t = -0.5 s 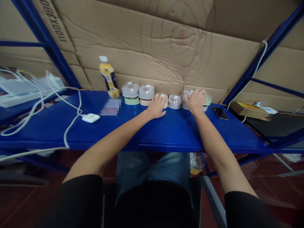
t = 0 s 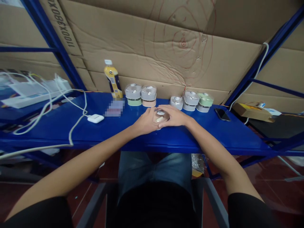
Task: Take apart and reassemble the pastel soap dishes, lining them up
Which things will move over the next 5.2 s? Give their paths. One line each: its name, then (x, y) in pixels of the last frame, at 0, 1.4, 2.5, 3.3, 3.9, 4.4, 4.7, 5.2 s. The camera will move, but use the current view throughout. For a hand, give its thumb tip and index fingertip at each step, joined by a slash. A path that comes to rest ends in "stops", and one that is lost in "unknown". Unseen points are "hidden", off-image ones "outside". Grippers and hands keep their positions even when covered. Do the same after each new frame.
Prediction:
peach soap dish: (161, 117) (152, 110) (163, 117) (173, 100) (177, 95) stops
gray soap dish: (149, 92) (149, 92) (149, 92) (149, 92) (149, 92) (150, 92) (154, 91) (169, 117)
clear soap dish lid: (162, 115) (178, 112) (165, 115) hidden hidden hidden hidden hidden
left hand: (163, 127)/(158, 109) (152, 114)/(149, 114) (163, 129)/(160, 105) (158, 119)/(155, 106) (157, 106)/(156, 93) (159, 102)/(157, 90) (157, 98)/(160, 89) (160, 126)/(167, 115)
right hand: (158, 127)/(155, 110) (174, 117)/(177, 109) (160, 126)/(158, 109) (171, 106)/(177, 94) (166, 92)/(176, 90) (172, 101)/(175, 97) (183, 96)/(184, 94) (165, 124)/(163, 109)

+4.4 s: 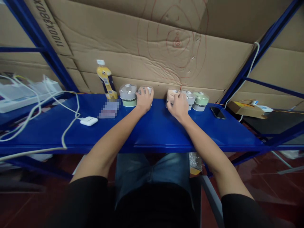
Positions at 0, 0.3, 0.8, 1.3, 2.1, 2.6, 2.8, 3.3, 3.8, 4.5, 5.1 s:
gray soap dish: (146, 92) (149, 91) (165, 117) (159, 119) (150, 109) (156, 113) (160, 117) (162, 117) (160, 117) (160, 101) (159, 101)
peach soap dish: (144, 101) (144, 101) (144, 101) (144, 101) (144, 101) (144, 101) (144, 101) (144, 101) (144, 101) (144, 101) (147, 107)
clear soap dish lid: hidden hidden (166, 114) (165, 108) (175, 110) (177, 106) (169, 107) (163, 114) hidden hidden hidden
left hand: (155, 102)/(153, 90) (153, 99)/(155, 89) (157, 126)/(164, 115) (159, 128)/(159, 107) (150, 113)/(148, 112) (155, 118)/(154, 112) (161, 124)/(158, 107) (161, 127)/(158, 103) (160, 128)/(159, 108) (159, 107)/(158, 100) (155, 118)/(150, 107)
right hand: (169, 101)/(171, 96) (179, 95)/(180, 94) (161, 124)/(159, 109) (161, 115)/(164, 104) (170, 113)/(173, 107) (171, 112)/(173, 103) (166, 116)/(165, 103) (158, 123)/(154, 109) (158, 125)/(155, 110) (169, 108)/(170, 105) (168, 108)/(169, 106)

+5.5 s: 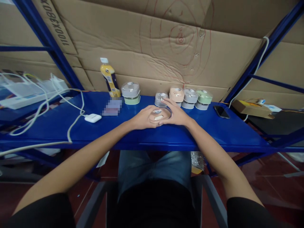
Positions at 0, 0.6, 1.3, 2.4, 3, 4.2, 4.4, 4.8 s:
peach soap dish: (160, 115) (164, 118) (149, 108) (163, 116) (156, 117) (164, 92) stops
clear soap dish lid: (161, 114) (175, 103) (181, 113) (165, 113) hidden hidden hidden hidden
left hand: (159, 125)/(160, 110) (163, 127)/(165, 114) (149, 114)/(146, 112) (163, 127)/(159, 104) (157, 127)/(152, 110) (168, 93)/(159, 88) (154, 89)/(141, 78) (140, 94)/(128, 84)
right hand: (159, 125)/(158, 103) (169, 106)/(172, 101) (178, 118)/(178, 109) (162, 123)/(157, 108) (158, 122)/(157, 107) (171, 101)/(172, 102) stops

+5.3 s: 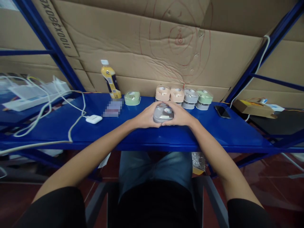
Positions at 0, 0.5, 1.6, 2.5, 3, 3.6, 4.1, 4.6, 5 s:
gray soap dish: (163, 113) (163, 118) (150, 106) (161, 117) (152, 118) (148, 99) stops
green soap dish: (133, 98) (133, 98) (133, 98) (133, 98) (133, 98) (133, 98) (132, 102) (160, 119) (163, 121)
clear soap dish lid: (164, 111) (179, 103) (183, 113) (166, 115) hidden hidden hidden hidden hidden
clear soap dish lid: hidden hidden hidden hidden hidden hidden hidden (162, 116) (173, 106)
left hand: (161, 125)/(164, 102) (161, 126)/(165, 117) (151, 115)/(147, 103) (164, 129)/(162, 107) (155, 126)/(149, 111) (142, 102)/(143, 95) (142, 110)/(137, 102) (159, 129)/(156, 111) (163, 129)/(161, 112)
right hand: (161, 125)/(160, 102) (173, 109)/(176, 103) (181, 120)/(180, 108) (163, 126)/(157, 110) (159, 120)/(160, 105) (164, 114)/(165, 108) (164, 113)/(166, 109) (158, 132)/(156, 110) (168, 112)/(168, 104)

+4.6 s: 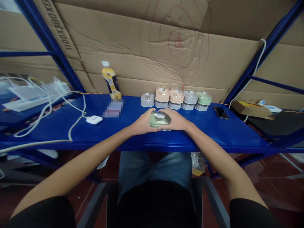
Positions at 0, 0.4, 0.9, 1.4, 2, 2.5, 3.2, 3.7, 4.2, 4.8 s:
gray soap dish: (190, 96) (190, 96) (190, 96) (190, 96) (190, 96) (190, 96) (190, 96) (188, 97) (175, 96) (175, 95)
peach soap dish: (176, 96) (176, 96) (176, 96) (176, 96) (176, 96) (176, 96) (176, 96) (174, 96) (161, 94) (161, 94)
gray soap dish: (161, 104) (161, 104) (161, 104) (161, 104) (161, 104) (161, 104) (161, 104) (159, 104) (147, 103) (146, 103)
peach soap dish: (162, 94) (162, 94) (162, 94) (162, 94) (162, 94) (162, 94) (162, 94) (159, 94) (146, 94) (146, 93)
gray soap dish: (147, 99) (147, 99) (147, 99) (147, 99) (147, 99) (147, 99) (147, 99) (146, 103) (133, 103) (132, 103)
green soap dish: (160, 119) (163, 120) (151, 109) (152, 109) (163, 118) (163, 120) (148, 90) (145, 93) (140, 93) (131, 93)
green soap dish: (204, 98) (204, 98) (204, 98) (204, 98) (204, 98) (204, 98) hidden hidden (189, 96) (194, 92)
gray soap dish: (175, 106) (175, 106) (175, 106) (175, 106) (175, 106) (175, 106) (175, 106) (172, 105) (161, 104) (161, 104)
gray soap dish: (188, 106) (188, 106) (188, 106) (188, 106) (188, 106) (188, 106) (188, 106) (185, 106) (174, 105) (174, 105)
gray soap dish: (201, 108) (201, 108) (201, 108) (201, 108) (201, 108) (201, 108) hidden hidden (186, 106) (187, 103)
clear soap dish lid: (161, 117) (172, 107) (177, 107) (177, 108) (166, 116) hidden hidden hidden hidden hidden
left hand: (159, 130)/(156, 112) (163, 129)/(161, 113) (151, 116)/(149, 113) (150, 115)/(149, 113) (164, 129)/(158, 106) (163, 130)/(161, 110) (152, 92)/(140, 87) (143, 91)/(140, 92) unknown
right hand: (158, 133)/(156, 110) (168, 112)/(168, 105) (173, 112)/(175, 104) (174, 116)/(176, 107) (163, 125)/(158, 110) (162, 128)/(157, 112) unknown

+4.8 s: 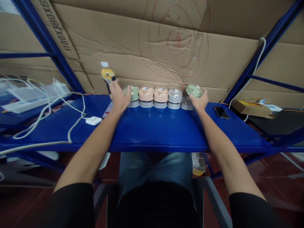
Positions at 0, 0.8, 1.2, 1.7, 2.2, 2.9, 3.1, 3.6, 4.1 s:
green soap dish: (194, 91) (162, 118) (165, 119) (151, 110) (147, 111) (165, 117) (165, 117) (163, 119) (204, 115)
clear soap dish lid: hidden (164, 116) (182, 107) (181, 114) (181, 114) (166, 114) (166, 115) hidden hidden
left hand: (132, 85)/(122, 80) (163, 128)/(163, 108) (162, 127)/(165, 119) (151, 115)/(149, 114) (148, 118)/(143, 112) (164, 129)/(163, 105) (164, 129)/(163, 104) (164, 131)/(163, 108) (162, 126)/(161, 111)
right hand: (189, 95)/(201, 88) (161, 129)/(158, 110) (175, 113)/(176, 105) (180, 122)/(180, 111) (181, 123)/(180, 109) (164, 123)/(160, 108) (162, 125)/(158, 110) (162, 129)/(158, 112) (200, 113)/(210, 110)

